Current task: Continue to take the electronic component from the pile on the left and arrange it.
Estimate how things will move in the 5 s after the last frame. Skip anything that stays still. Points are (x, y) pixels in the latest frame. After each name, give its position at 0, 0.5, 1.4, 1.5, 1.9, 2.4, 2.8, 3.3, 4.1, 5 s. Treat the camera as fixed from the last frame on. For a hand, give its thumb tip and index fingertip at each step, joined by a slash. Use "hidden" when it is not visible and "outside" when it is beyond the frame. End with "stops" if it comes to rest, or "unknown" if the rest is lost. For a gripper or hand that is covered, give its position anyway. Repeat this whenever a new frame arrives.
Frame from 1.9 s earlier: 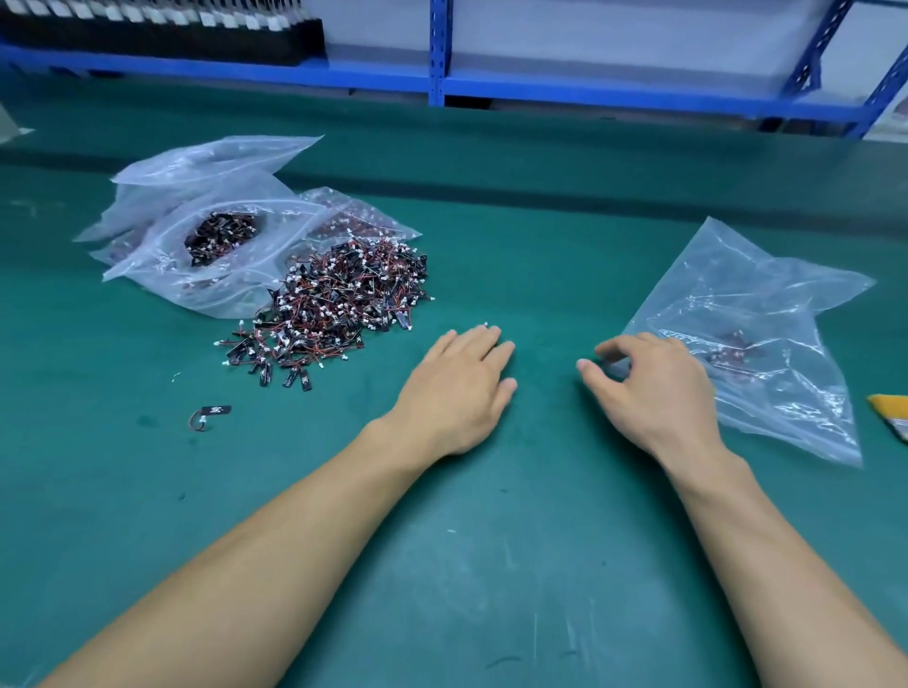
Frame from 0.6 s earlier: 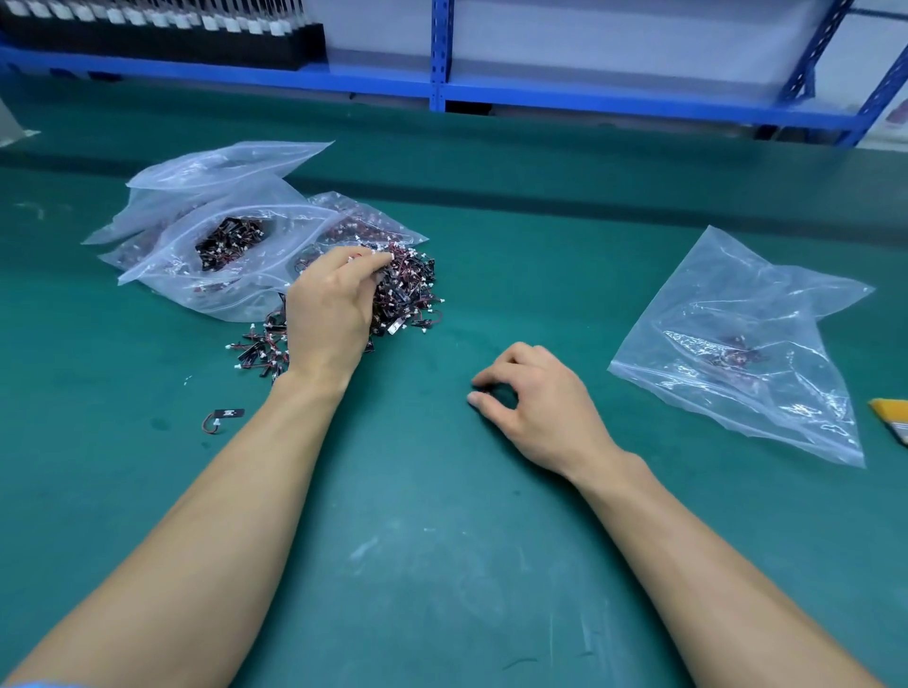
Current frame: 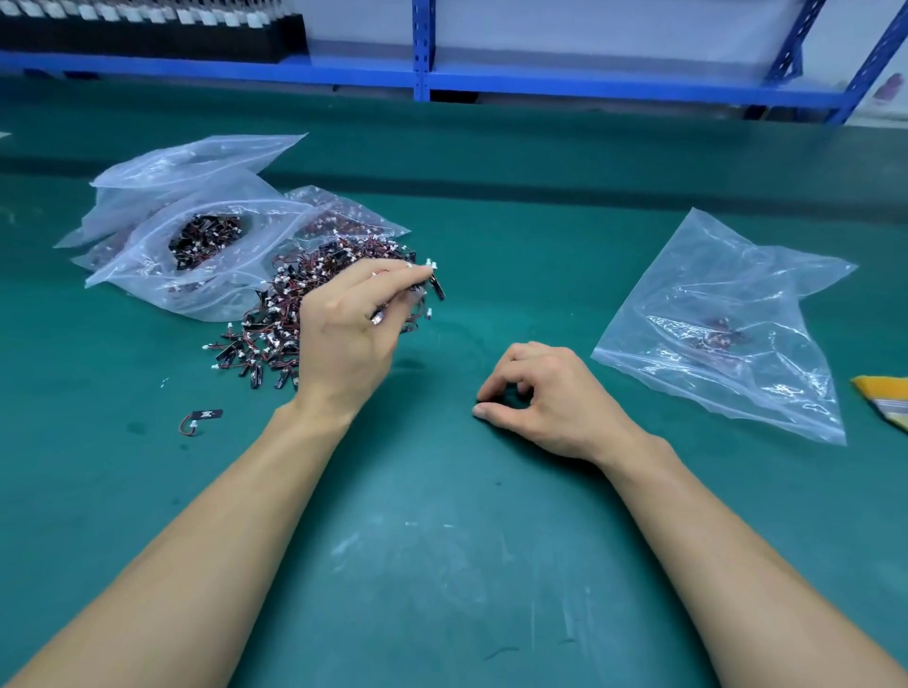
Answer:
bunch of wired electronic components: (414, 288) (472, 373) (455, 354) (456, 355) (441, 334) (427, 324) (419, 316) stops
small black component with red wire: hidden hidden (437, 412) (437, 412) (437, 412) (437, 412) (437, 412) (411, 395) stops
small black component with red wire: hidden hidden hidden hidden (470, 351) (470, 351) (470, 351) (470, 351) (470, 351) (517, 333)
left hand: (408, 282)/(418, 265) (476, 364)/(484, 344) (453, 346)/(458, 326) (453, 345)/(458, 324) (432, 328)/(436, 305) (424, 319)/(426, 295) (414, 309)/(416, 288) stops
right hand: (474, 409)/(481, 405) (487, 372)/(499, 369) (558, 358)/(564, 388) (578, 345)/(574, 380) (566, 330)/(570, 368) (570, 325)/(566, 357) (462, 405)/(451, 387) (415, 427)/(414, 382) (543, 392)/(541, 375) (523, 329)/(528, 340)

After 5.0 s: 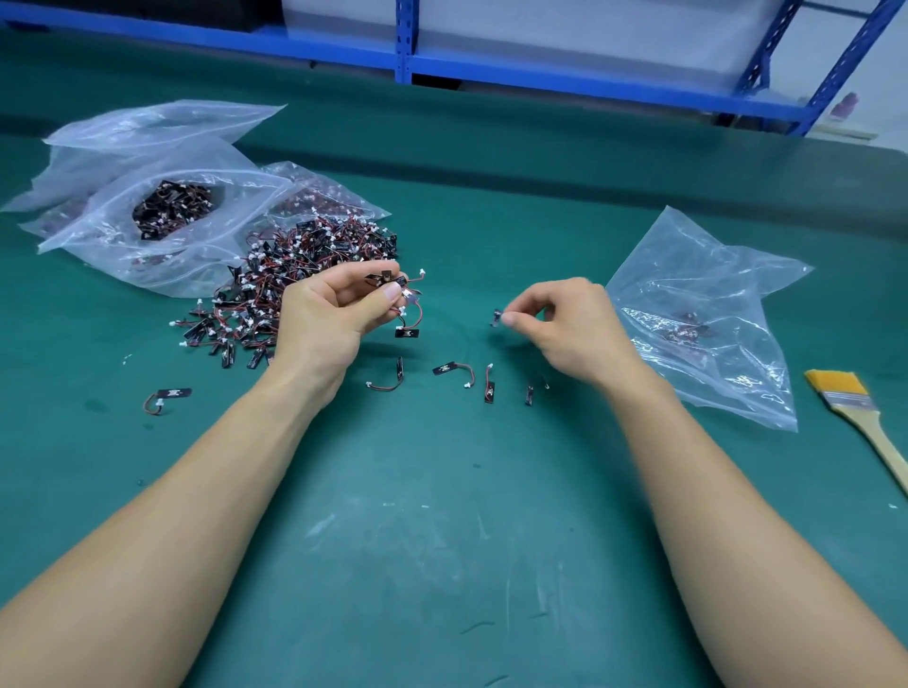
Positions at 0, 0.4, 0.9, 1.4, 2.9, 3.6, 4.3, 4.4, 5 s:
bunch of wired electronic components: (397, 294) (404, 296) (419, 300) (431, 306) (428, 308) (450, 338) (446, 338) (448, 338) (457, 339)
small black component with red wire: (499, 318) (572, 383) hidden hidden hidden hidden hidden hidden hidden
small black component with red wire: hidden hidden hidden (436, 379) (400, 416) stops
left hand: (396, 291)/(397, 268) (402, 293)/(402, 270) (414, 298)/(418, 275) (428, 307)/(431, 287) (434, 314)/(434, 295) (459, 350)/(456, 332) (458, 351)/(451, 336) (455, 350)/(450, 340) (448, 316)/(463, 322)
right hand: (504, 315)/(509, 326) (578, 374)/(588, 385) (444, 346)/(462, 316) (430, 388)/(437, 389) (462, 367)/(473, 353) (467, 332)/(461, 327) (463, 339)/(449, 315) (448, 361)/(444, 319) (473, 340)/(469, 327)

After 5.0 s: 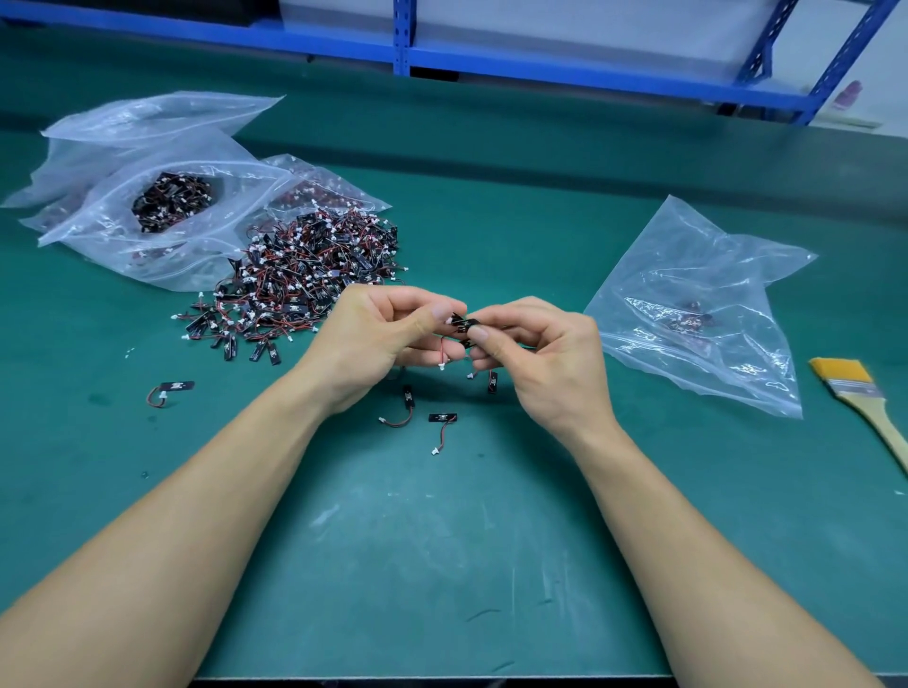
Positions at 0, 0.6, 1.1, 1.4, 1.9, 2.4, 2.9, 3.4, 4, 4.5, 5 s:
bunch of wired electronic components: (460, 329) (468, 322) (491, 315) (475, 334) (490, 364) (506, 378) (534, 386) (501, 411) hidden hidden hidden
small black component with red wire: hidden hidden hidden hidden hidden hidden (526, 454) (526, 454) (526, 454) (523, 451) (537, 429)
left hand: (450, 306)/(466, 312) (430, 291)/(441, 304) (315, 254)/(315, 232) (423, 286)/(431, 274) (473, 353)/(481, 351) (492, 363)/(493, 369) (500, 378)/(488, 385) (472, 340)/(466, 347) (446, 324)/(443, 332) stops
right hand: (476, 331)/(471, 318) (488, 322)/(487, 315) (505, 315)/(503, 310) (488, 331)/(485, 323) (495, 360)/(493, 349) (519, 372)/(517, 366) (544, 371)/(541, 364) (503, 402)/(506, 397) (563, 407)/(563, 406) (520, 418)/(528, 416) (536, 389)/(540, 378)

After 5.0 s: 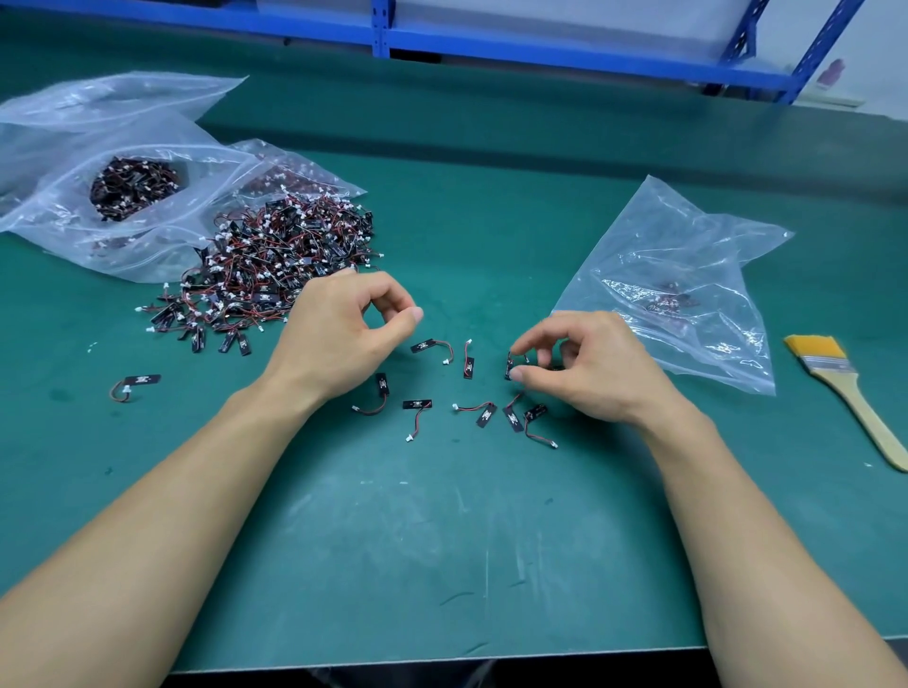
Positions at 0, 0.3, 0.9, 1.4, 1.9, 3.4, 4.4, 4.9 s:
small black component with red wire: (369, 355) (369, 355) (369, 355) (369, 355) (359, 340) (388, 346) stops
small black component with red wire: (562, 371) (562, 371) (562, 371) (562, 371) (562, 371) (548, 359) stops
left hand: (413, 309)/(411, 318) (413, 308)/(408, 317) (397, 302)/(397, 308) (384, 307)/(382, 305) (369, 322)/(375, 306) (383, 320)/(393, 307) (372, 299)/(390, 296) (372, 300)/(390, 296)
right hand: (511, 373)/(514, 361) (486, 404)/(485, 402) (535, 321)/(539, 332) (564, 311)/(563, 321) (563, 314)/(561, 323) (535, 360)/(542, 359) (563, 305)/(557, 331) (562, 306)/(555, 332)

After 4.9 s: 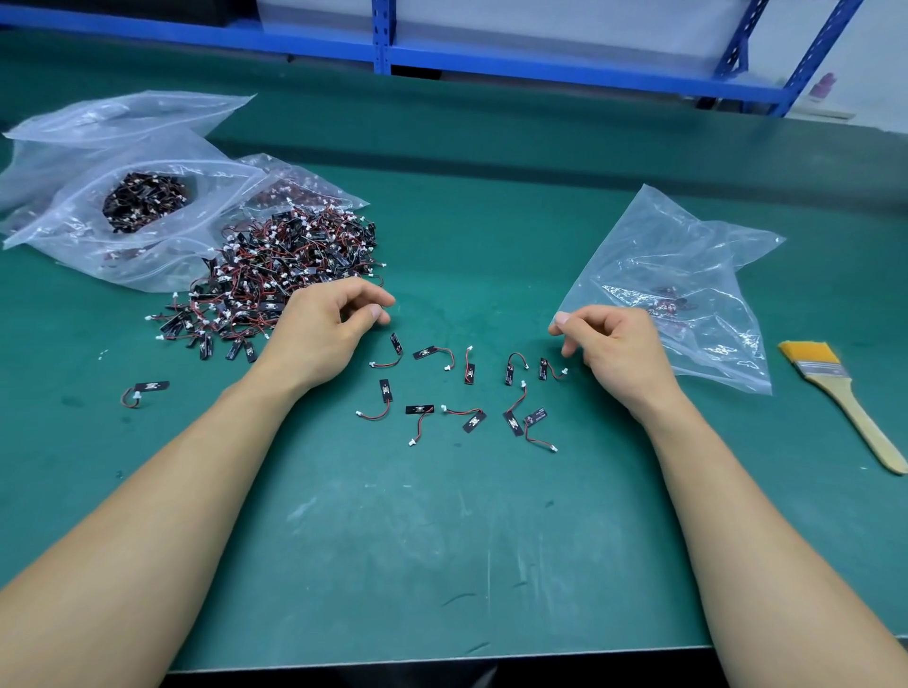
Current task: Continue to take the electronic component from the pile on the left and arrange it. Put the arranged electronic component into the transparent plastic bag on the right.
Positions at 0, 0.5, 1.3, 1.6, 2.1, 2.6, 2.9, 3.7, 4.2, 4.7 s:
left hand: (375, 308)/(393, 305) (374, 308)/(392, 304) (375, 309)/(393, 305) (374, 309)/(392, 306) (375, 309)/(393, 305) (376, 310)/(394, 308) (374, 309)/(392, 307) (377, 311)/(393, 309) (377, 311)/(391, 306) (554, 460)/(551, 347)
right hand: (560, 313)/(554, 339) (560, 314)/(555, 341) (559, 315)/(554, 339) (559, 317)/(553, 341) (558, 317)/(555, 342) (557, 317)/(553, 341) (557, 318)/(552, 342) (557, 317)/(552, 341) (557, 318)/(551, 342) (583, 316)/(583, 332)

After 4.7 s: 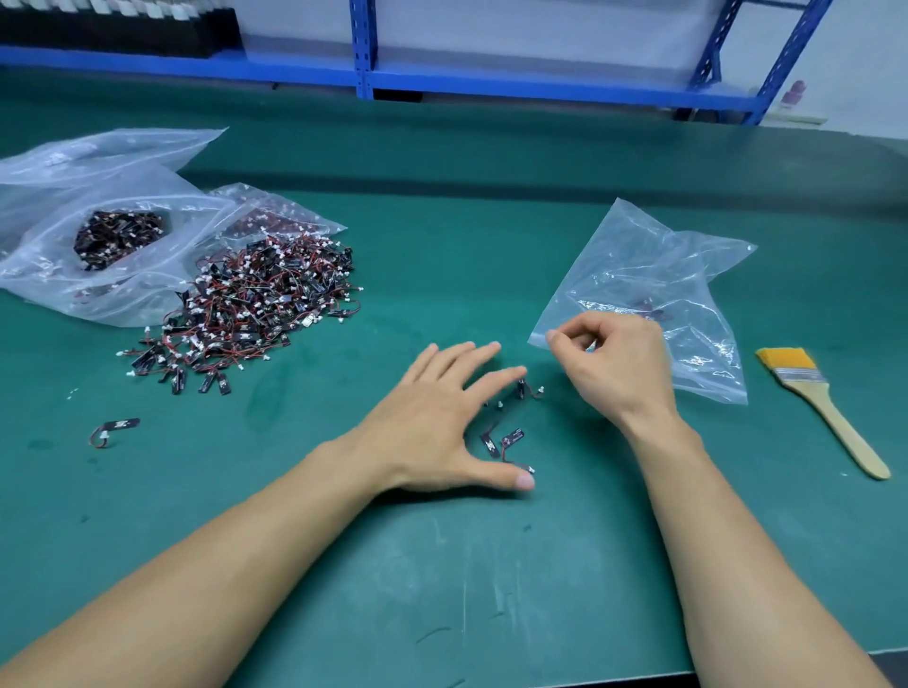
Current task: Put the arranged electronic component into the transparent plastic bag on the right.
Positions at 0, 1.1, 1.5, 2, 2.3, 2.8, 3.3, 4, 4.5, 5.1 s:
transparent plastic zip bag: (653, 298) (622, 319) (624, 320) (622, 320) (611, 319) (625, 313) (626, 315) (607, 319) stops
bunch of wired electronic components: hidden (457, 391) (436, 401) (437, 396) (477, 380) (536, 359) (558, 395) stops
left hand: (530, 482)/(526, 365) (478, 392)/(467, 377) (423, 418)/(430, 348) (456, 399)/(457, 393) (502, 376)/(501, 372) (530, 348)/(522, 358) (496, 350)/(519, 300) (497, 372)/(474, 356) (500, 399)/(500, 396) (497, 389)/(566, 349)
right hand: (555, 333)/(557, 349) (549, 344)/(541, 336) (546, 342)/(539, 340) (544, 340)/(537, 339) (541, 337)/(529, 329) (554, 311)/(544, 305) (563, 304)/(555, 301) (570, 312)/(559, 308) (566, 313)/(558, 309) (562, 314)/(551, 308)

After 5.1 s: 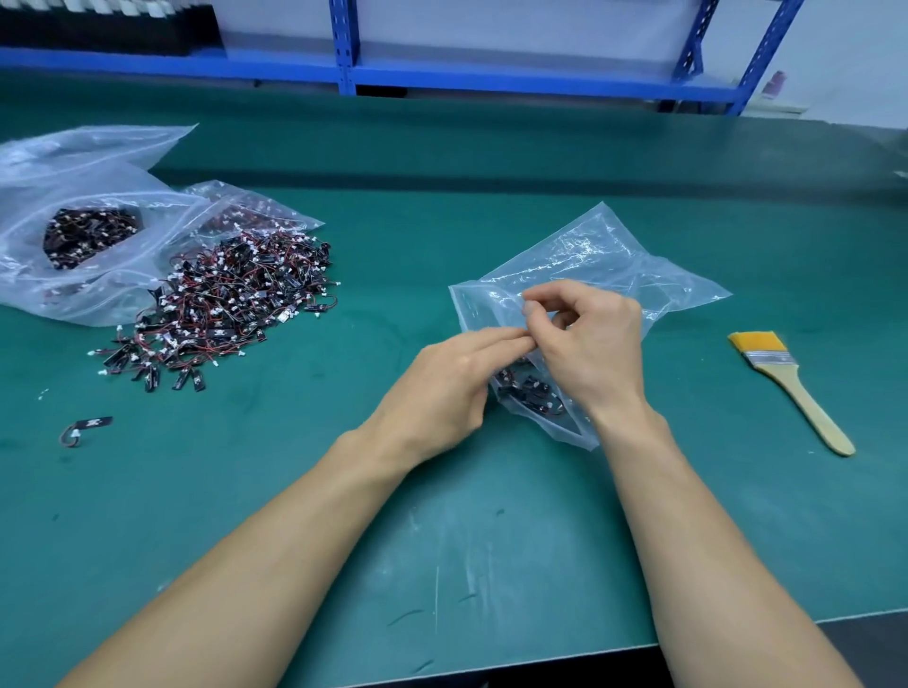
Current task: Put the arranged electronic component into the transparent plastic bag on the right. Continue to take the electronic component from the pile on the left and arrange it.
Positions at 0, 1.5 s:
transparent plastic zip bag: (575, 308) (598, 312)
left hand: (471, 378)/(537, 337) (366, 339)/(364, 325)
right hand: (533, 302)/(522, 296) (557, 324)/(572, 354)

